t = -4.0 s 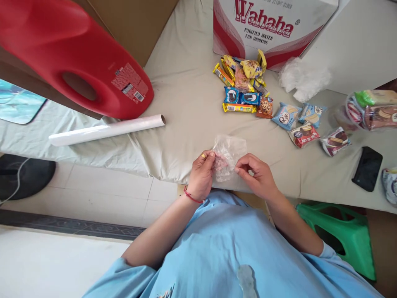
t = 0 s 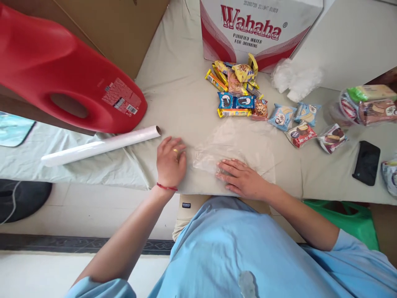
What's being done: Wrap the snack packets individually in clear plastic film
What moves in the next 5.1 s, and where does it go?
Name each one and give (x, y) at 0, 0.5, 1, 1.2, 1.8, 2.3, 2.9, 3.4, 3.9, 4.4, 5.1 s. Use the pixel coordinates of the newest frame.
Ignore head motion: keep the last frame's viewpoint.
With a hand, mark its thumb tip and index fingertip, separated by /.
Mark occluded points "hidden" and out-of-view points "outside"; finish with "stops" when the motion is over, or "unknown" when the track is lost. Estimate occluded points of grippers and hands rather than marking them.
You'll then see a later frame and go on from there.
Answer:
yellow snack packet: (243, 73) (243, 73) (243, 73) (243, 73) (241, 68) (238, 134) (228, 152) (227, 158) stops
yellow snack packet: (253, 64) (253, 64) (253, 64) (253, 64) (253, 64) (253, 64) (253, 64) (248, 69) (257, 69) (224, 152) (229, 155)
left hand: (183, 152)/(188, 148) (214, 145)/(220, 147) (211, 168)/(209, 145) (213, 177)/(212, 149) (214, 174)/(213, 149) (215, 175)/(214, 149) (216, 178)/(207, 143) stops
right hand: (227, 186)/(216, 177) (227, 186)/(216, 179) (235, 204)/(224, 207) (248, 160)/(237, 159) (244, 75)/(241, 69) (239, 134)/(228, 126) (229, 161)/(219, 148) (247, 91)/(252, 81) (241, 74)/(248, 74) (238, 158)/(235, 138) (234, 164)/(225, 148)

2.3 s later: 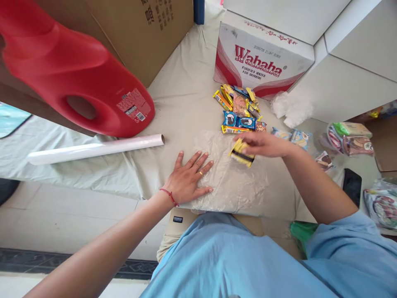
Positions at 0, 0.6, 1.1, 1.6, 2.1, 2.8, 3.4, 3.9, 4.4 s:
yellow snack packet: (243, 153) (230, 169) (229, 175) stops
yellow snack packet: (251, 95) (251, 95) (252, 97) (261, 99) (225, 168) (228, 170) (228, 162) (229, 165) (231, 164)
left hand: (212, 189)/(214, 163) (213, 193)/(208, 156) (213, 191)/(208, 158) (213, 191)/(209, 157) (213, 190)/(209, 158) (213, 190)/(210, 157) (212, 190)/(210, 157) (211, 188)/(210, 157) (192, 197)/(204, 186)
right hand: (241, 152)/(231, 143) (228, 177)/(220, 163) (249, 114)/(254, 106) (246, 100)/(252, 100) (237, 175)/(236, 155) (233, 180)/(225, 163) (229, 172)/(225, 157) (232, 177)/(228, 164) (254, 208)/(249, 208)

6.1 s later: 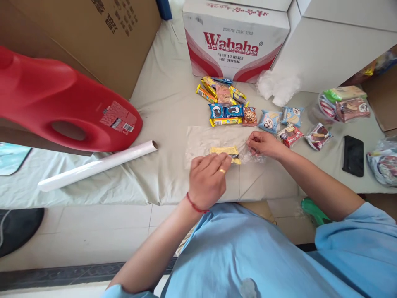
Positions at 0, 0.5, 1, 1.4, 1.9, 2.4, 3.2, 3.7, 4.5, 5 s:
clear plastic film sheet: (225, 148) (224, 148) (222, 146) (221, 147) (222, 147) (219, 151) (221, 158) (222, 159) (228, 157) (215, 156)
yellow snack packet: (226, 154) (226, 154) (226, 154) (226, 154) (226, 154) (223, 152) (221, 157) (219, 158) (220, 153) (211, 155)
long yellow snack bar: (226, 122) (223, 120) (222, 125) (227, 125) (233, 126) (239, 127) stops
left hand: (220, 169)/(230, 159) (222, 161)/(230, 155) (223, 161)/(230, 155) (225, 160)/(230, 155) (224, 161)/(230, 155) (222, 164)/(229, 163) (183, 145)/(174, 139) (200, 161)/(194, 161) (222, 168)/(224, 152) (226, 170)/(227, 160)
right hand: (242, 142)/(250, 144) (217, 129)/(211, 128) (213, 130)/(215, 125) (214, 133)/(212, 130) (221, 137)/(222, 138) (227, 163)/(215, 159) (223, 167)/(211, 165) (228, 169)/(215, 162) (241, 159)/(242, 157) (214, 142)/(212, 140)

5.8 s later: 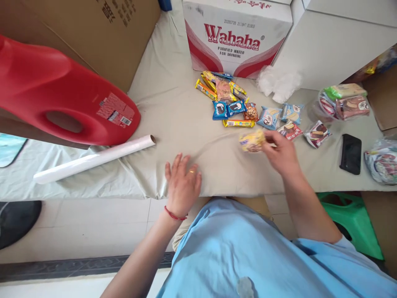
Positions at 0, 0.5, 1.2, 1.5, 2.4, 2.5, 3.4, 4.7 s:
clear plastic film sheet: (252, 141) (290, 165) (298, 160) (301, 160) (295, 159) (313, 154) (302, 145) (302, 145)
yellow snack packet: (251, 142) hidden hidden hidden hidden (312, 154) (302, 145) (302, 145)
yellow snack packet: (259, 160) (286, 165) (290, 161) (292, 162) (292, 158) hidden hidden hidden
left hand: (198, 173)/(198, 168) (188, 169)/(190, 162) (283, 175)/(293, 172) (284, 174)/(292, 172) (247, 157)/(255, 158) (237, 158)/(246, 160) (186, 173)/(190, 165) (237, 154)/(233, 152)
right hand: (259, 143)/(257, 137) (305, 150)/(304, 150) (315, 148)/(310, 149) (307, 150)/(307, 150) (298, 165)/(296, 156) (314, 155)/(312, 149) unknown

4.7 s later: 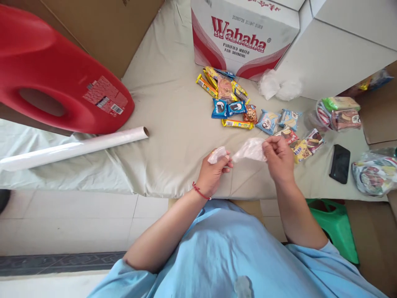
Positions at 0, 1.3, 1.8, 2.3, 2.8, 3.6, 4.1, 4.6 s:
clear plastic film sheet: (239, 151) (171, 171) (172, 172) (200, 172) (228, 173) (229, 170) (228, 167) (231, 164)
left hand: (235, 155)/(230, 153) (173, 163)/(178, 169) (174, 164)/(180, 170) unknown

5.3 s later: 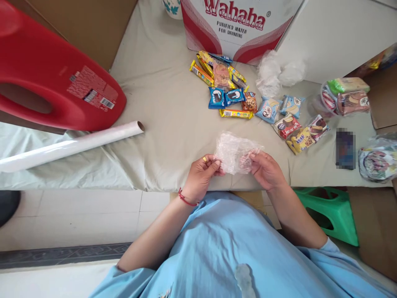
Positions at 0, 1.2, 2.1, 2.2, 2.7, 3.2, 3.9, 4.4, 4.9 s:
clear plastic film sheet: (236, 154) (231, 148) (244, 152) (240, 152) (224, 154) (227, 153) (221, 154) stops
left hand: (224, 161)/(220, 163) (188, 143)/(182, 147) (233, 192)/(235, 192) (233, 191)/(234, 189) (201, 155)/(201, 160) (194, 175)/(196, 157) (190, 133)/(190, 145) (215, 147)/(218, 136) (209, 145)/(208, 129)
right hand: (249, 155)/(248, 156) (269, 149)/(273, 150) (232, 170)/(233, 162) (232, 171)/(230, 162) (242, 164)/(237, 156) (237, 144)/(239, 138) (248, 130)/(249, 135) (247, 133)/(247, 137) (255, 161)/(256, 154)

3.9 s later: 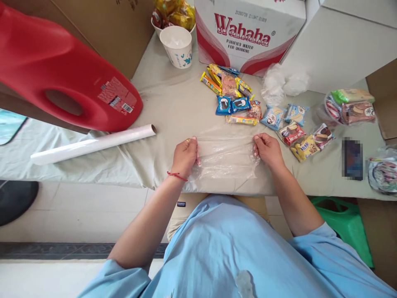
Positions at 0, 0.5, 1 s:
left hand: (198, 137)/(197, 148) (220, 151)/(223, 140) (214, 149)/(214, 133)
right hand: (252, 136)/(253, 140) (251, 138)/(251, 143) (258, 166)/(260, 160)

